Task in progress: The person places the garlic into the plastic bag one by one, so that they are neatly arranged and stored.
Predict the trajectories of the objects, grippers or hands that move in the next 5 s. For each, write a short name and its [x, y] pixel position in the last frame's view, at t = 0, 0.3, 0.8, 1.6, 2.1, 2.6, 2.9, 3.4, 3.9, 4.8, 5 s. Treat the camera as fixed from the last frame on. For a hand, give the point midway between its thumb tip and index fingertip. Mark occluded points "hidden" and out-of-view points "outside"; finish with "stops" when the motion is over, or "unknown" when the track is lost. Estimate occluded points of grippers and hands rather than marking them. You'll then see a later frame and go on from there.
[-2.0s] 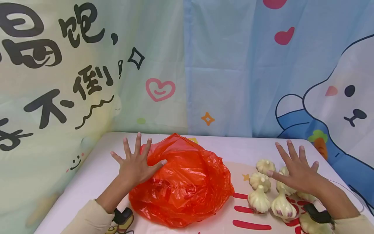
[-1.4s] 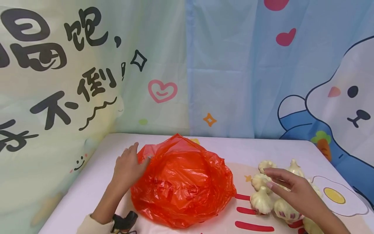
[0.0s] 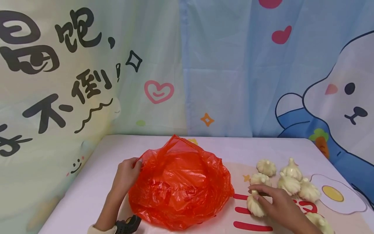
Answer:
white garlic bulb: [256, 205] [248, 187] [229, 168] [209, 152] [183, 156] [174, 160] [172, 161] [170, 160] [171, 160] [172, 163] [172, 163]
right hand: [252, 190] [249, 175] [234, 156] [218, 141] [188, 145] [178, 150] [177, 150] [177, 150] [177, 152] [178, 150] [186, 151]

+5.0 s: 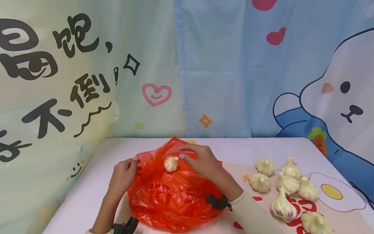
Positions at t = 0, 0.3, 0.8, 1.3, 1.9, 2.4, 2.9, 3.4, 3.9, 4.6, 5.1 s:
white garlic bulb: [316, 224] [316, 224] [316, 224] [316, 224] [316, 224] [314, 224] [316, 222] [310, 210] [290, 200] [261, 196] [245, 184]
right hand: [184, 152] [210, 157] [242, 171] [287, 181] [304, 199] [303, 208] [307, 204] [308, 192] [291, 185] [262, 183] [248, 174]

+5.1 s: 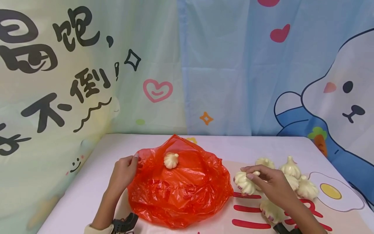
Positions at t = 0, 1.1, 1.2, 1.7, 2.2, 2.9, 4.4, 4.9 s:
white garlic bulb: [245, 182] [205, 161] [203, 161] [188, 160] [182, 164] [186, 162] stops
right hand: [248, 173] [210, 151] [207, 150] [192, 150] [187, 154] [190, 153] [191, 149] [187, 150]

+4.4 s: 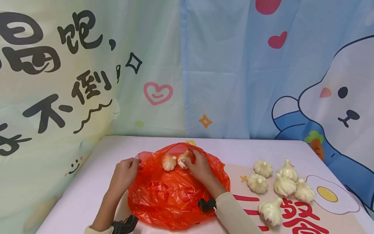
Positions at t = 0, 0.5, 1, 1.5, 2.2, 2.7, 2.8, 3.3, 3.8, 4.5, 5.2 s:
purple-streaked garlic bulb: [271, 213] [271, 213] [271, 213] [271, 213] [271, 213] [271, 213] [271, 213] [271, 213] [271, 213] [269, 214] [260, 205]
right hand: [190, 151] [187, 152] [191, 159] [200, 167] [217, 178] [237, 183] [243, 183] [275, 184] [278, 191] [269, 199] [264, 192]

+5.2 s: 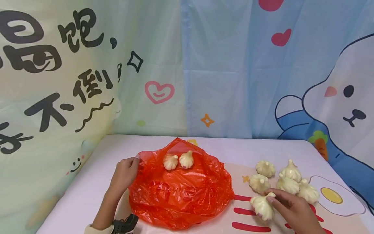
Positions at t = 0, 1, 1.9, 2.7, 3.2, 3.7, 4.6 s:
purple-streaked garlic bulb: [262, 207] [241, 186] [223, 168] [207, 163] [198, 162] [189, 161] [168, 172]
right hand: [267, 192] [246, 171] [229, 156] [214, 152] [205, 151] [196, 152] [174, 160]

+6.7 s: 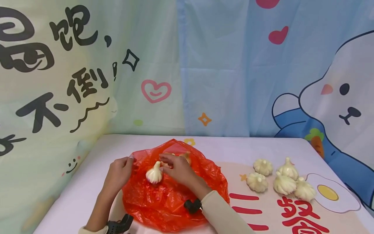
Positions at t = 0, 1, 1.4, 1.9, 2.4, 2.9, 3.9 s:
right hand: [165, 160] [178, 168] [189, 179] [206, 189] [227, 181] [249, 175] [257, 178]

